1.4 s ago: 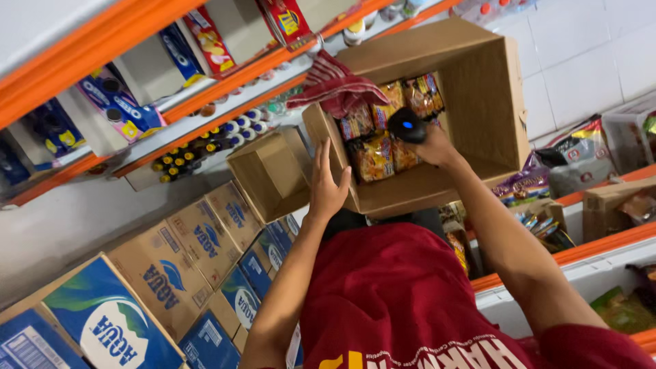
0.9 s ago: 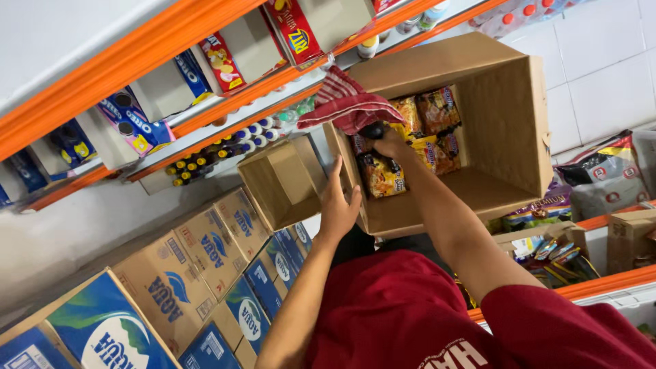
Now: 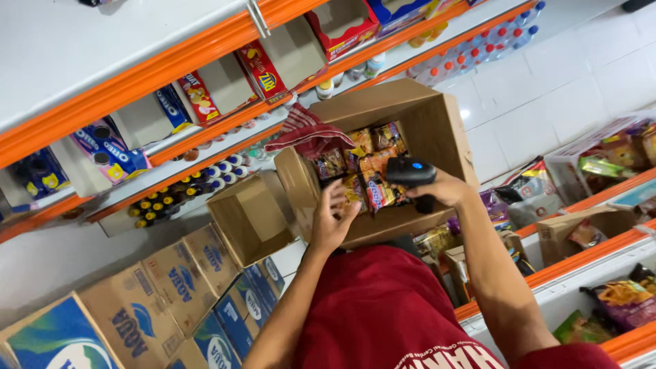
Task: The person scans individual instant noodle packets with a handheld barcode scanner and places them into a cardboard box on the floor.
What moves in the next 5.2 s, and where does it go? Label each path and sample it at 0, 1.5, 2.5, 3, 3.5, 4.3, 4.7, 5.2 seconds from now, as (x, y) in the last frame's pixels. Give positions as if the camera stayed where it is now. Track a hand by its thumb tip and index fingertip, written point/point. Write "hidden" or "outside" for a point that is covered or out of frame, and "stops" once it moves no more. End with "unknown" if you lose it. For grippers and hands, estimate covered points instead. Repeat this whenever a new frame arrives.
black handheld barcode scanner: (412, 176) (287, 141) (274, 175) (265, 223) (278, 194) outside outside outside
black and orange noodle packet: (382, 192) (195, 181) (169, 172) (159, 161) (160, 161) outside outside outside
left hand: (357, 204)/(338, 181) (147, 229)/(177, 191) (185, 202)/(179, 184) (173, 196)/(165, 178) (175, 205)/(130, 188) (118, 34)/outside outside outside
right hand: (412, 196)/(401, 171) (263, 176)/(267, 144) (257, 201)/(260, 181) (253, 251)/(256, 238) (254, 224)/(258, 187) outside outside outside

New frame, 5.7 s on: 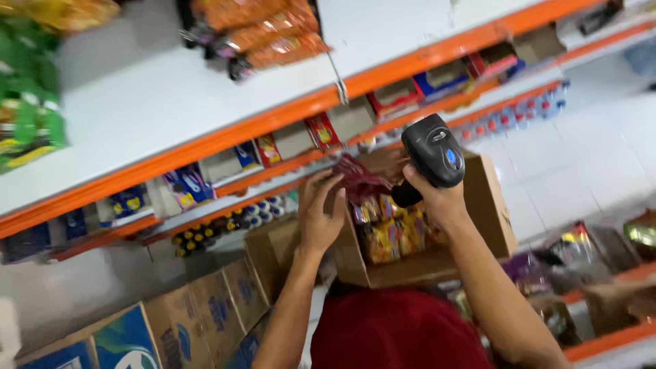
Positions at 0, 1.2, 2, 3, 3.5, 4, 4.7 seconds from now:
black handheld barcode scanner: (432, 155) (456, 224) (446, 225) (455, 247) (419, 252) (436, 246) (452, 236)
black and orange noodle packet: (365, 210) (356, 215) (365, 222) (404, 247) (373, 251) (367, 233) (383, 211)
left hand: (343, 191)/(339, 177) (366, 224)/(353, 221) (373, 221)/(358, 222) (386, 240)/(391, 225) (357, 232)/(373, 209) (357, 249)/(351, 206) (366, 232)/(371, 219)
right hand: (404, 170)/(406, 149) (450, 224)/(445, 225) (441, 226)/(436, 226) (441, 251)/(440, 243) (398, 261)/(405, 249) (405, 262)/(419, 244) (410, 248)/(426, 235)

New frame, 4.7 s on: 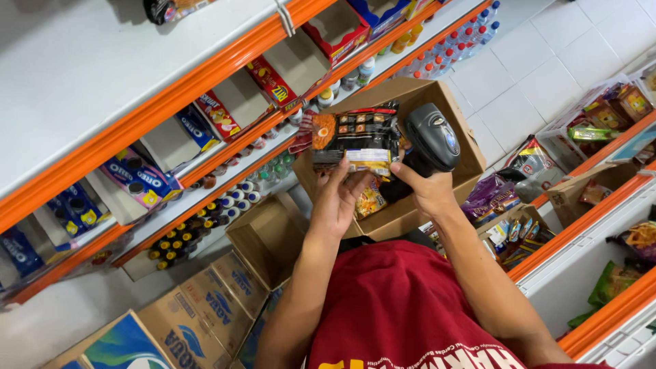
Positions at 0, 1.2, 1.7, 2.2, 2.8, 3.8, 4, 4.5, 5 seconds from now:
black handheld barcode scanner: (430, 141) (436, 147) (419, 140) (414, 146) (421, 142) (433, 149) (425, 157) (428, 154) (394, 64)
black and orange noodle packet: (355, 139) (363, 130) (350, 129) (351, 140) (346, 137) (344, 111) (339, 116) (323, 130) (316, 102)
left hand: (343, 165)/(344, 152) (364, 154)/(359, 139) (345, 151)/(343, 139) (351, 163)/(350, 154) (355, 165)/(352, 149) (369, 137)/(349, 121) (367, 142)/(347, 126) (354, 153)/(339, 139) (307, 150)/(308, 110)
right hand: (393, 168)/(405, 150) (393, 171)/(409, 151) (380, 170)/(392, 141) (378, 179)/(391, 147) (384, 169)/(402, 144) (425, 174)/(421, 154) (417, 183)/(412, 173) (414, 179)/(406, 167) (356, 119)/(358, 57)

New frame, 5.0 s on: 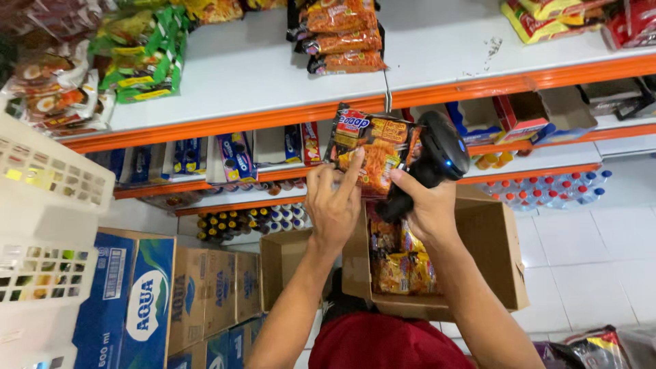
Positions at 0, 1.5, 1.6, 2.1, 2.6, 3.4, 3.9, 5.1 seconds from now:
black handheld barcode scanner: (438, 153) outside (380, 56) (490, 270) (508, 294) (507, 287) (514, 286) (488, 243)
black and orange noodle packet: (371, 150) outside outside hidden hidden hidden hidden hidden
black and orange noodle packet: hidden hidden hidden (441, 231) (441, 231) (447, 242) (462, 231) (423, 237)
left hand: (351, 179)/(361, 150) (317, 22)/outside (335, 81)/(325, 61) (418, 260)/(417, 261) (439, 267)/(439, 260) (439, 245)/(428, 237) (450, 243)/(447, 228) (381, 229)/(392, 230)
right hand: (393, 174)/(417, 138) (358, 30)/outside (379, 82)/(385, 35) (476, 268)/(476, 261) (495, 292)/(496, 282) (494, 288)/(493, 277) (502, 286)/(497, 277) (452, 252)/(470, 239)

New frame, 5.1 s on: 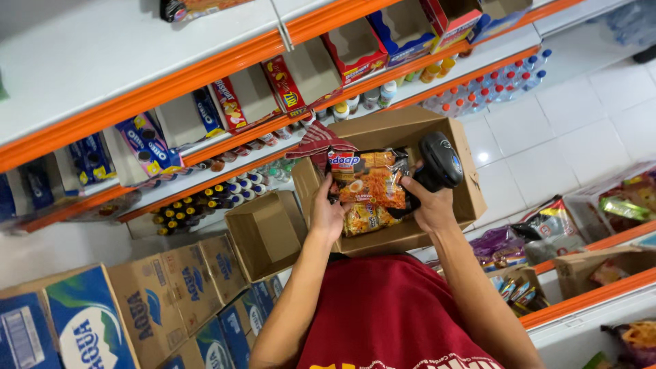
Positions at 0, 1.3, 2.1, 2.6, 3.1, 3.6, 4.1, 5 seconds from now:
black handheld barcode scanner: (439, 164) (368, 150) (352, 136) (357, 124) (360, 178) (347, 188) (349, 193) outside
black and orange noodle packet: (369, 178) (301, 166) (265, 159) (260, 144) (253, 138) (255, 136) (253, 136) (172, 6)
left hand: (328, 176)/(340, 172) (294, 181)/(290, 166) (282, 174)/(268, 164) (281, 161)/(277, 148) (274, 155)/(267, 141) (275, 155)/(265, 138) (274, 154)/(264, 139) (186, 79)/(129, 33)
right hand: (404, 183)/(420, 164) (349, 179)/(353, 160) (325, 170)/(337, 142) (321, 159)/(332, 132) (342, 198)/(341, 188) (329, 209)/(333, 200) (331, 215)/(334, 208) (236, 15)/outside

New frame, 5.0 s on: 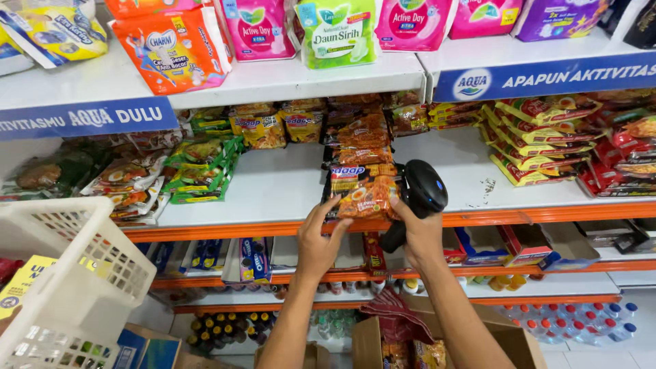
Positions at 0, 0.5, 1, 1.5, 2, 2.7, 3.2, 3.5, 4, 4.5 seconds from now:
black handheld barcode scanner: (421, 192) (391, 138) (393, 126) (431, 238) outside outside outside outside outside outside
black and orange noodle packet: (364, 191) (345, 139) (352, 131) (362, 130) hidden hidden hidden hidden hidden hidden
black and orange noodle packet: hidden hidden hidden hidden outside outside outside outside (468, 368) (461, 361)
left hand: (353, 224)/(339, 197) (330, 155)/(318, 138) (341, 143)/(328, 129) (381, 260)/(378, 254) outside outside/(483, 362) outside (481, 356)/(475, 360) (440, 336)/(439, 340) (423, 335)/(416, 325)
right hand: (393, 201)/(405, 184) (369, 151)/(383, 141) (375, 138)/(392, 134) (415, 250)/(426, 238) outside outside outside outside outside outside

